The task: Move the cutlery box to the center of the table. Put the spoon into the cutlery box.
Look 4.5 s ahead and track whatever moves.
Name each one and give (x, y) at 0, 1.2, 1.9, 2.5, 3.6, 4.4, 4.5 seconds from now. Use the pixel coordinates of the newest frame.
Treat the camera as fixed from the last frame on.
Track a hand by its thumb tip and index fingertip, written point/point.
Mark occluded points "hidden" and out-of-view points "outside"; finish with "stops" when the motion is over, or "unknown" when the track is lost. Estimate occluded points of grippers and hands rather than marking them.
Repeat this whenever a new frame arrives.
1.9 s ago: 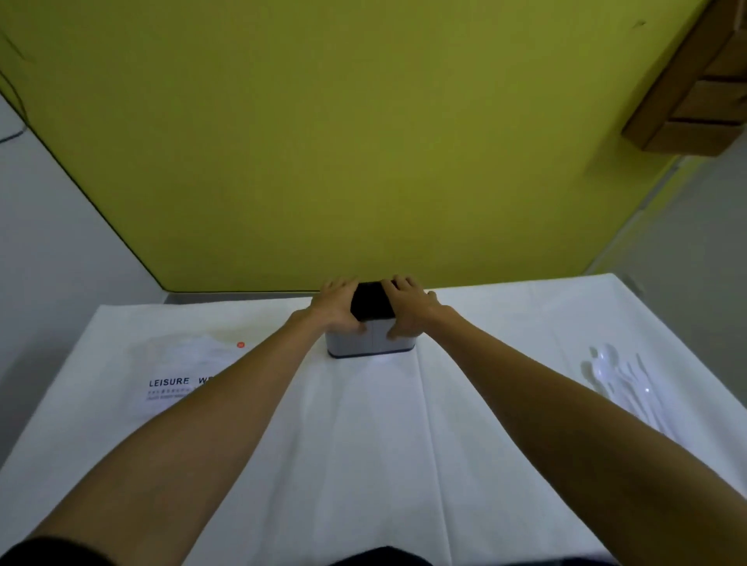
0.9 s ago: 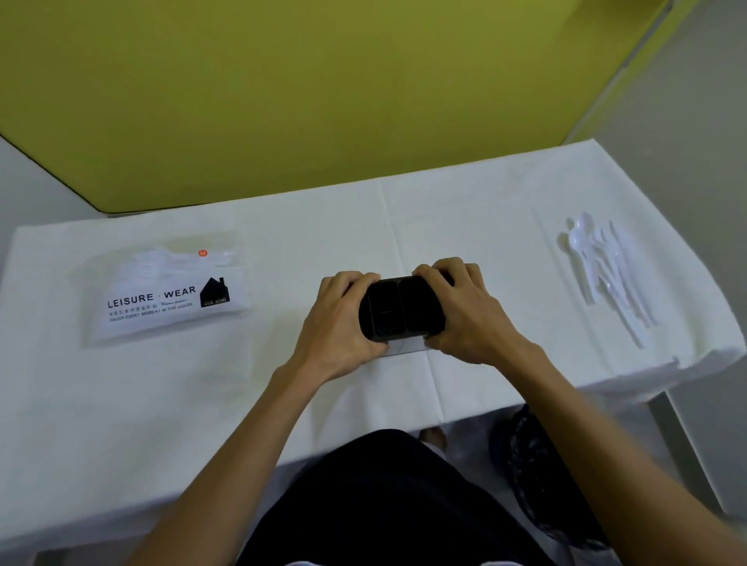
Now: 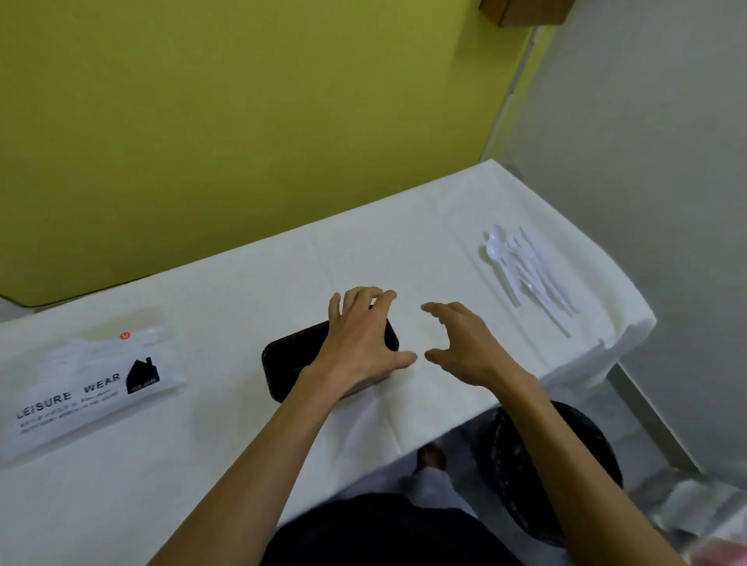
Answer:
bunch of white plastic spoons: (501, 257) (485, 268) (490, 270) (481, 279) (324, 269) (280, 353) (279, 354)
left hand: (417, 352)/(394, 290) (474, 261)/(475, 263) (483, 251)/(486, 259) (479, 251)/(477, 261) (306, 210)/(314, 232) (297, 336)/(283, 334) (302, 339)/(274, 328)
right hand: (427, 352)/(425, 301) (510, 288)/(508, 298) (505, 271)/(507, 289) (521, 265)/(518, 273) (377, 315)/(358, 287) (349, 348)/(339, 317) (348, 349)/(338, 317)

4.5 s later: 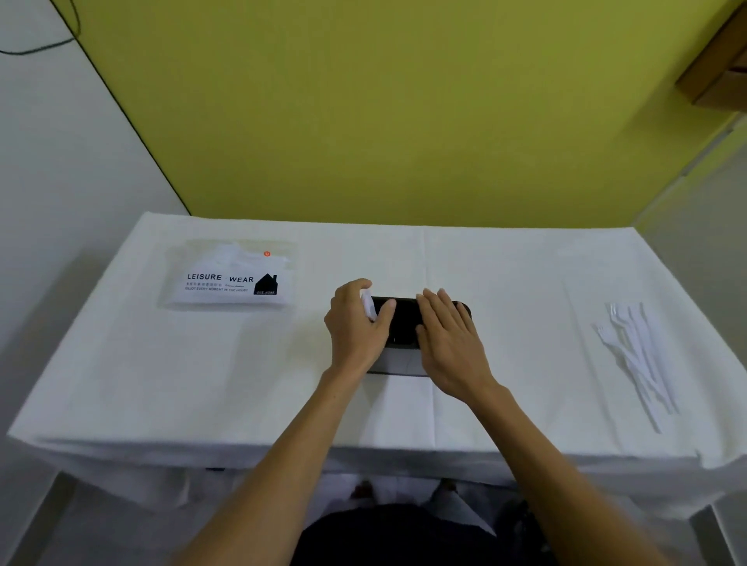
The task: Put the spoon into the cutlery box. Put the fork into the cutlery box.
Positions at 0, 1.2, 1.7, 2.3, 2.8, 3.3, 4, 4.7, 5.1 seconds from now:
bunch of white plastic forks: (629, 359) (629, 359) (587, 346) (573, 356) (570, 352) (566, 351) (559, 343) (567, 340) (543, 308)
left hand: (390, 303)/(371, 286) (599, 347)/(600, 344) (609, 326)/(610, 328) (616, 330)/(612, 335) (606, 321)/(604, 327) (589, 324)/(593, 328) (592, 312)/(590, 320) (610, 297)/(601, 312) (577, 246)/(572, 273)
right hand: (423, 325)/(424, 300) (656, 385)/(653, 377) (657, 383)/(656, 385) (642, 365)/(630, 374) (632, 354)/(627, 368) (641, 357)/(648, 356) (620, 350)/(619, 357) (608, 350)/(604, 363) (569, 328)/(578, 342)

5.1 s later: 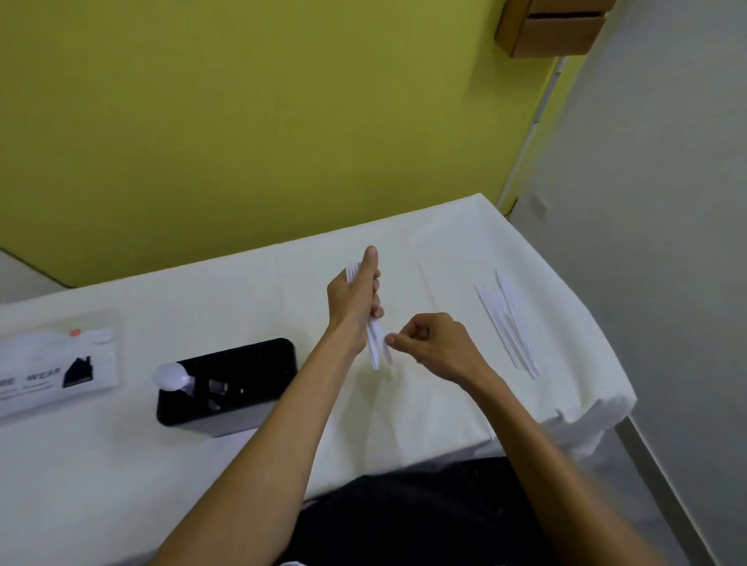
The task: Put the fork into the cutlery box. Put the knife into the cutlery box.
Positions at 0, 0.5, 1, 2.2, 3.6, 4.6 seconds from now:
bunch of white plastic forks: (366, 317) (161, 348) (195, 358) (203, 372) stops
bunch of white plastic knives: (509, 324) (509, 324) (509, 324) (509, 324) (445, 335) (432, 333)
left hand: (371, 247)/(376, 276) (128, 271)/(146, 312) (190, 328)/(193, 335) (439, 348)/(444, 347) (467, 303)/(457, 317) (439, 306)/(439, 320)
right hand: (387, 336)/(402, 347) (264, 378)/(247, 342) (259, 380)/(248, 343) (507, 367)/(512, 348) (465, 340)/(471, 346) (501, 319)/(516, 313)

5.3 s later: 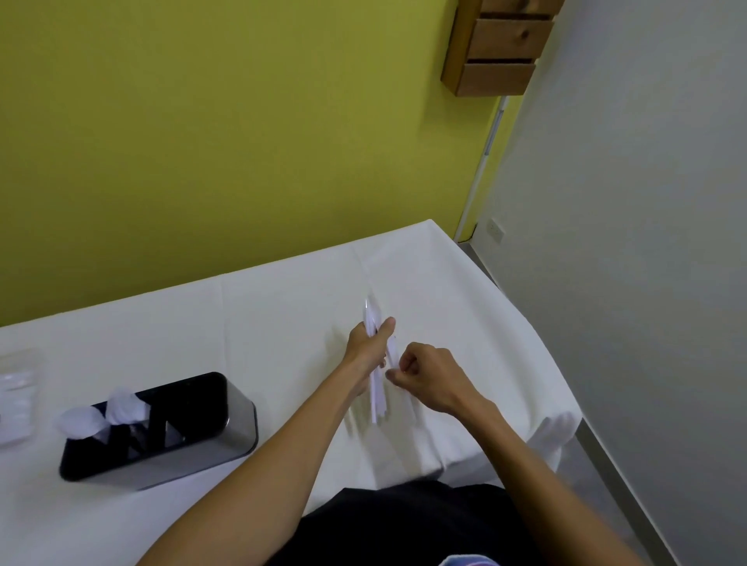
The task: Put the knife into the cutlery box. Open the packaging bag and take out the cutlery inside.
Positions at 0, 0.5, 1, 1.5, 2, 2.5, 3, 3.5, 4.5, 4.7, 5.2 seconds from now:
bunch of white plastic knives: (376, 359) (330, 336) (108, 350) (52, 350) (155, 364) (162, 377) (164, 386) (167, 396) stops
clear printed plastic packaging bag: (15, 400) (15, 400) (15, 400) (15, 400) (15, 400) (15, 400) (15, 400) (15, 400) (15, 400) outside outside
left hand: (392, 318)/(388, 337) (320, 307)/(327, 308) (82, 295)/(109, 320) (43, 293)/(53, 341) (156, 350)/(157, 381) (147, 353)/(172, 364) (159, 352)/(165, 343) (78, 329)/(100, 319) outside outside outside
right hand: (391, 371)/(407, 375) (358, 352)/(373, 371) (206, 392)/(197, 371) (213, 399)/(202, 367) (208, 402)/(184, 372) (211, 406)/(192, 370) (209, 402)/(183, 358) (210, 388)/(199, 353) outside outside/(19, 407) outside

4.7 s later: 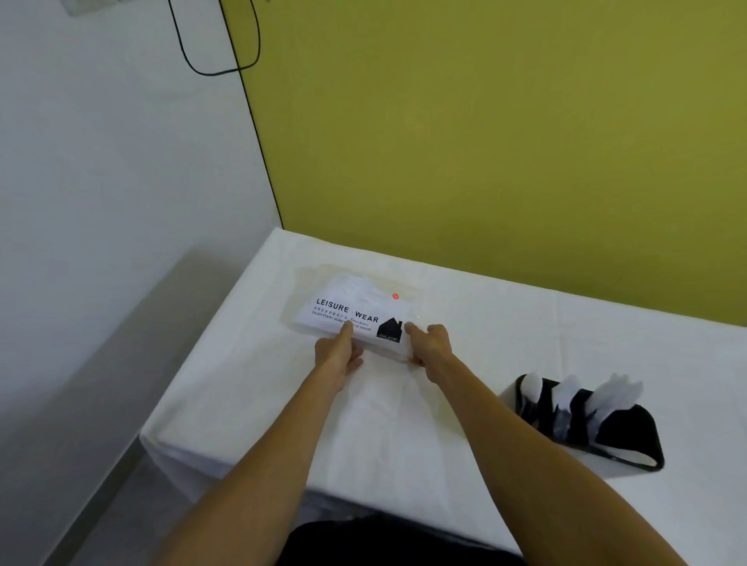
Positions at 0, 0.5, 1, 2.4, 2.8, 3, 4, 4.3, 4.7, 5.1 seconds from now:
clear printed plastic packaging bag: (358, 312) (368, 295) (586, 254) outside outside outside outside outside outside outside
bundle of assorted white plastic cutlery: (358, 307) (364, 296) (601, 249) outside outside stops
left hand: (352, 325)/(355, 338) (360, 306)/(363, 309) (557, 270)/(563, 266) (712, 424)/(691, 377) outside outside outside outside outside outside
right hand: (406, 325)/(416, 330) (395, 343)/(391, 320) (610, 297)/(595, 298) outside outside outside outside outside outside outside

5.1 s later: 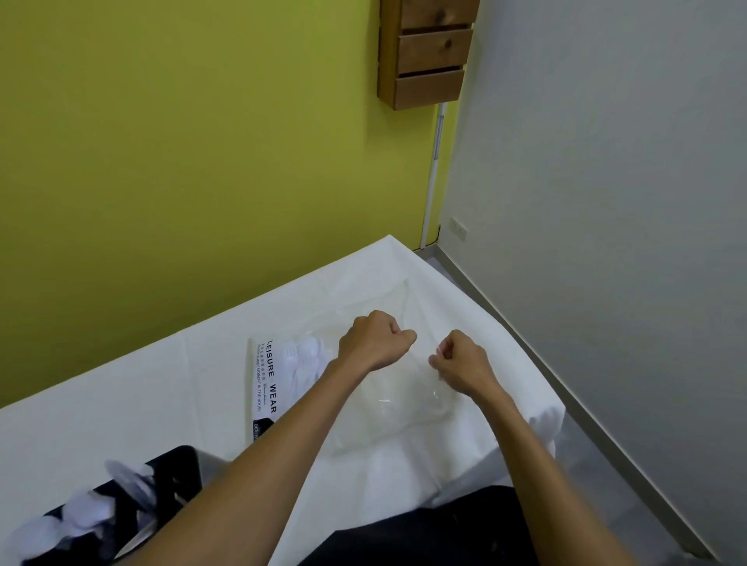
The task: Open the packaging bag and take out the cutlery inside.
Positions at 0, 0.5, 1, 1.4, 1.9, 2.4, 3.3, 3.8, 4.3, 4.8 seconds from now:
clear printed plastic packaging bag: (344, 379) (346, 374) (350, 375) (347, 381) (350, 374) (356, 375) (360, 374) (348, 376) (343, 373) (307, 360)
bundle of assorted white plastic cutlery: (301, 371) (301, 371) (301, 371) (300, 395) (316, 380) (329, 377) (335, 376) (340, 376) (338, 375) (378, 381)
left hand: (407, 334)/(397, 346) (404, 324)/(396, 334) (265, 366)/(250, 373) (280, 354)/(285, 381) (297, 348)/(299, 351) (311, 372)/(296, 362) (324, 366)/(302, 349) (308, 371)/(289, 354) (303, 368)/(284, 349) (259, 366)/(240, 342)
right hand: (433, 359)/(441, 357) (401, 371)/(390, 374) (366, 380)/(358, 385) (328, 384)/(333, 399) (338, 373)/(334, 392) (337, 372)/(334, 369) (339, 371)/(333, 372) (332, 370)/(338, 370) (331, 366)/(334, 370) (378, 384)/(382, 391)

